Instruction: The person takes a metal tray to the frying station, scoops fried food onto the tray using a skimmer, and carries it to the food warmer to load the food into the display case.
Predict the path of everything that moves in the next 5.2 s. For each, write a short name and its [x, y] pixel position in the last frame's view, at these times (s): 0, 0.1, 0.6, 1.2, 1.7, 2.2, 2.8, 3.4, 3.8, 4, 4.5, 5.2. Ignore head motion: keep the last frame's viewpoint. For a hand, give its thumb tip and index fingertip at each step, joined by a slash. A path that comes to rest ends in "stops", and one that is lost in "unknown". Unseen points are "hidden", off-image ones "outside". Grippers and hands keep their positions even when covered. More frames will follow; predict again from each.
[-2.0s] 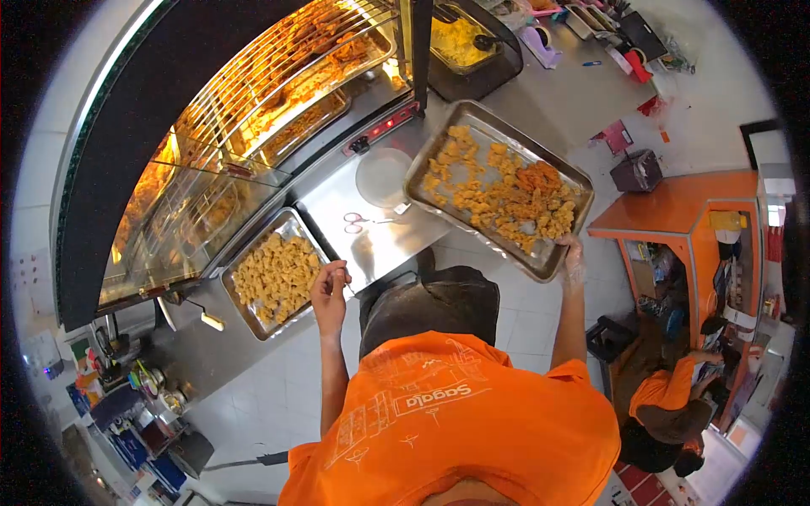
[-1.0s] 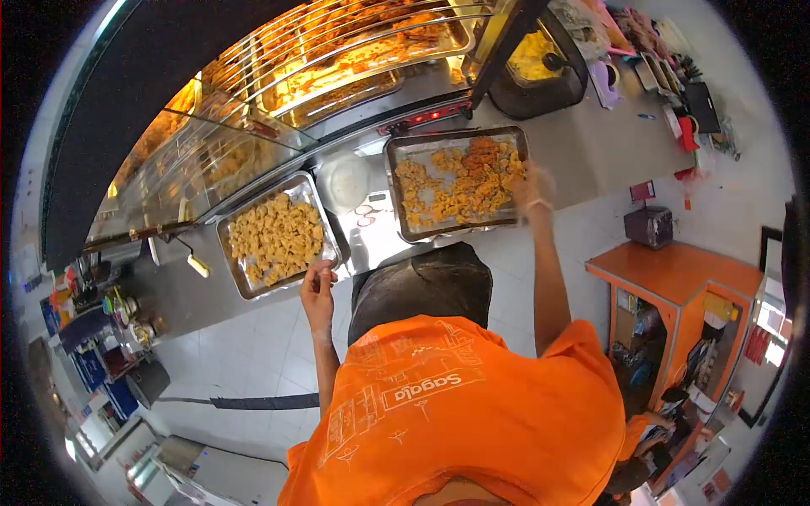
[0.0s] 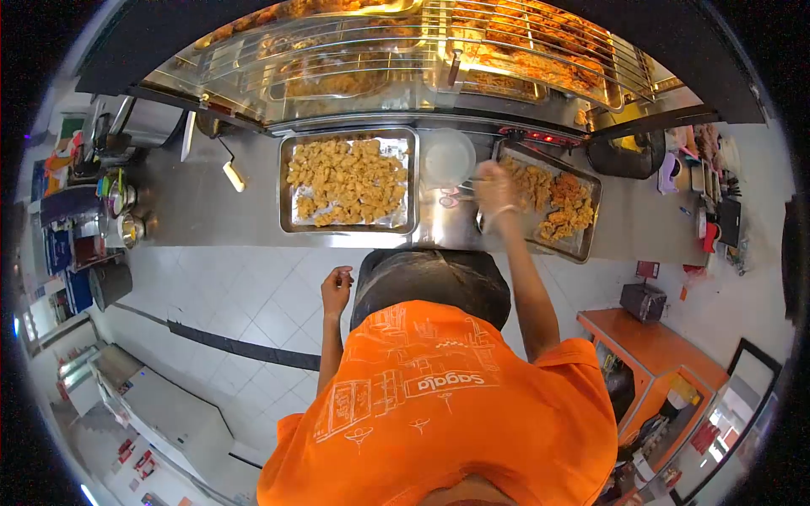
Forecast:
left hand: [347, 272]/[350, 270] [341, 267]/[344, 264] [322, 271]/[325, 269] [348, 297]/[351, 294] [347, 303]/[349, 298] [326, 291]/[329, 288] [280, 214]/[281, 210] [281, 214]/[284, 210] [279, 215]/[285, 214] [278, 216]/[284, 214] [300, 240]/[305, 240] [323, 259]/[327, 259]
right hand: [479, 181]/[478, 177] [428, 190]/[424, 184] [515, 180]/[541, 173] [496, 182]/[505, 171] [509, 167]/[514, 169] [346, 228]/[344, 209] [348, 204]/[375, 168] [317, 191]/[340, 158] [278, 172]/[283, 164] [295, 162]/[298, 158] [507, 197]/[523, 194] [385, 189]/[392, 184]

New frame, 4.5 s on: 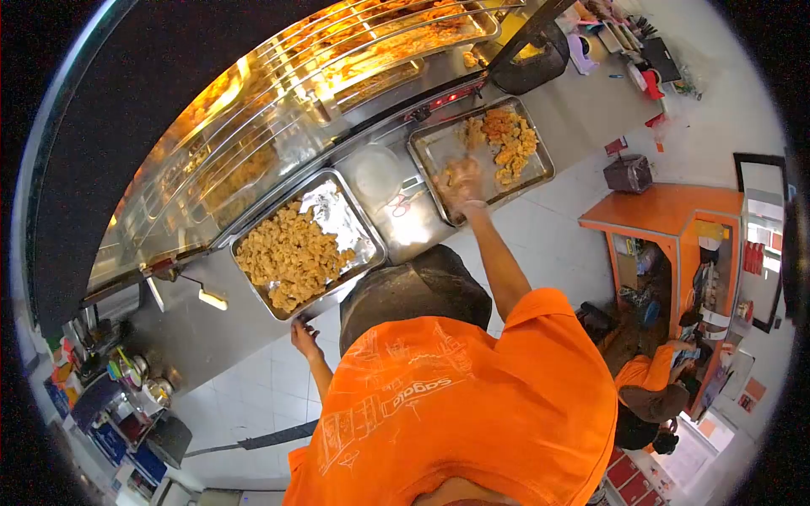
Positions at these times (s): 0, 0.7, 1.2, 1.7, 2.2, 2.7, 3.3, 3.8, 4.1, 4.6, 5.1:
left hand: [296, 320]/[301, 317] [326, 324]/[330, 321] [336, 319]/[338, 317] [349, 326]/[350, 316] [352, 330]/[352, 319] [339, 335]/[339, 326] [336, 338]/[336, 328] [348, 331]/[348, 323] [352, 337]/[352, 328] [340, 342]/[341, 333] [345, 332]/[345, 324]
right hand: [445, 173]/[459, 161] [334, 239]/[338, 230] [503, 151]/[512, 144] [482, 140]/[477, 129] [461, 169]/[468, 147] [453, 155]/[449, 149] [421, 152]/[424, 146] [442, 163]/[454, 158] [447, 158]/[457, 150] [350, 208]/[348, 196] [530, 134]/[533, 126]

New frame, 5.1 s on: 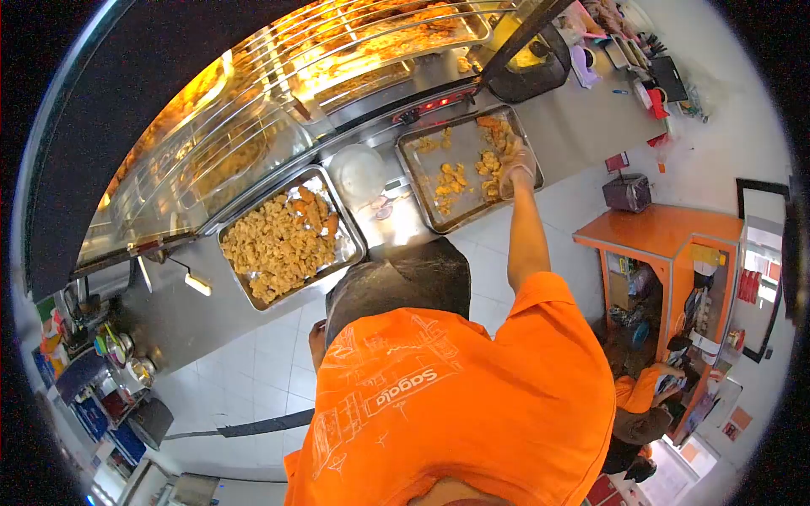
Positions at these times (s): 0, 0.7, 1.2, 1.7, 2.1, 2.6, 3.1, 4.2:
left hand: [322, 329]/[323, 320] [334, 319]/[335, 313] [321, 333]/[324, 325] [329, 325]/[332, 316] [333, 308]/[335, 300] [348, 328]/[348, 320] [351, 326]/[353, 319] [327, 336]/[328, 328]
right hand: [520, 143]/[524, 135] [475, 152]/[456, 139] [297, 244]/[296, 215] [463, 168]/[483, 146] [484, 122]/[491, 120] [336, 180]/[342, 167] [433, 185]/[444, 148] [264, 271]/[258, 258]

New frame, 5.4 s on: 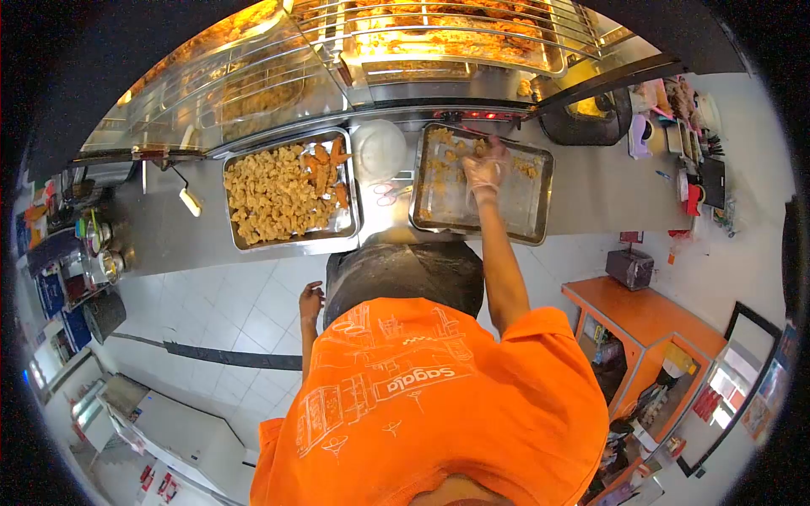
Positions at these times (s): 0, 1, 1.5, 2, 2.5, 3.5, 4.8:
shiny metal tray of fried bites: [291, 188] [291, 188] [291, 188] [291, 188] [291, 188] [291, 188] [301, 203]
left hand: [319, 291]/[321, 283] [320, 298]/[322, 290] [293, 294]/[296, 288] [288, 290]/[293, 285] [280, 274]/[284, 266] [273, 293]/[276, 287] [216, 211]/[224, 217]
right hand: [465, 153]/[481, 141] [423, 153]/[425, 136] [294, 178]/[292, 161] [423, 162]/[429, 157] [420, 213]/[421, 205] [515, 157]/[521, 153] [369, 217]/[379, 214]

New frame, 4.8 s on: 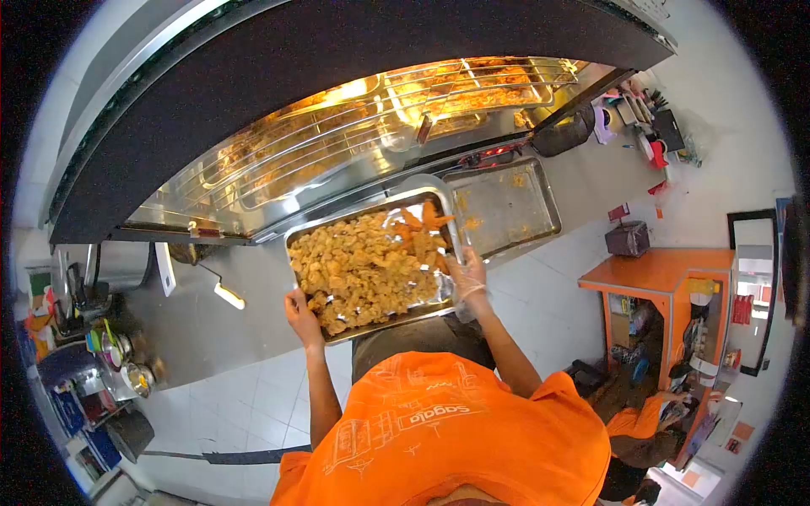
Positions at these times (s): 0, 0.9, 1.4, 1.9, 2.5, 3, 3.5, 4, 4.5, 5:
shiny metal tray of fried bites: [373, 266] [585, 176] [548, 108] [535, 82] [538, 67] [548, 64] [548, 64] hidden hidden hidden
sliding glass warmer door: [301, 162] [301, 162] [301, 162] [301, 162] [298, 159] [436, 110] [456, 105] stops
left hand: [296, 288]/[302, 294] [561, 90]/[520, 84] [520, 216]/[516, 194] [461, 220]/[447, 199] [478, 154]/[437, 129] [563, 146]/[531, 112] [588, 156]/[568, 117] [437, 214]/[401, 200] [225, 298]/[220, 299] [253, 312]/[242, 305]
right hand: [448, 258]/[454, 254] [628, 256]/[623, 250] [582, 148]/[573, 141] [579, 112]/[568, 112] [592, 87]/[591, 76] [519, 199]/[511, 197] [565, 192]/[559, 187] [422, 221]/[412, 202] [390, 293]/[382, 287] [506, 251]/[507, 248]

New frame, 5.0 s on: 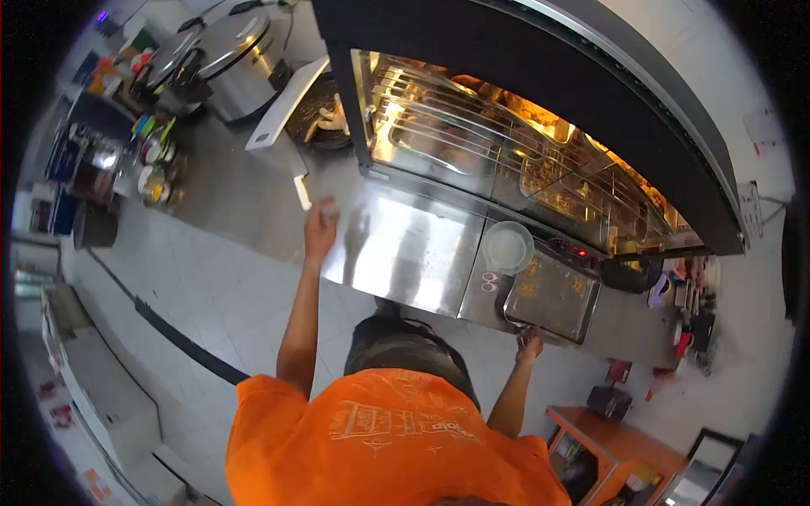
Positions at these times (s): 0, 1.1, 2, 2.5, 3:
dark worn metal tray: [552, 295] [404, 323] [114, 283] [89, 262] [71, 251]
left hand: [334, 213]/[329, 201] [187, 373]/[186, 368] [164, 382]/[170, 385] [86, 313]/[87, 313] [99, 315]/[103, 317]
right hand: [536, 328]/[536, 327] [378, 366]/[395, 369] [107, 288]/[108, 278] [81, 260]/[81, 252] [65, 248]/[66, 241]

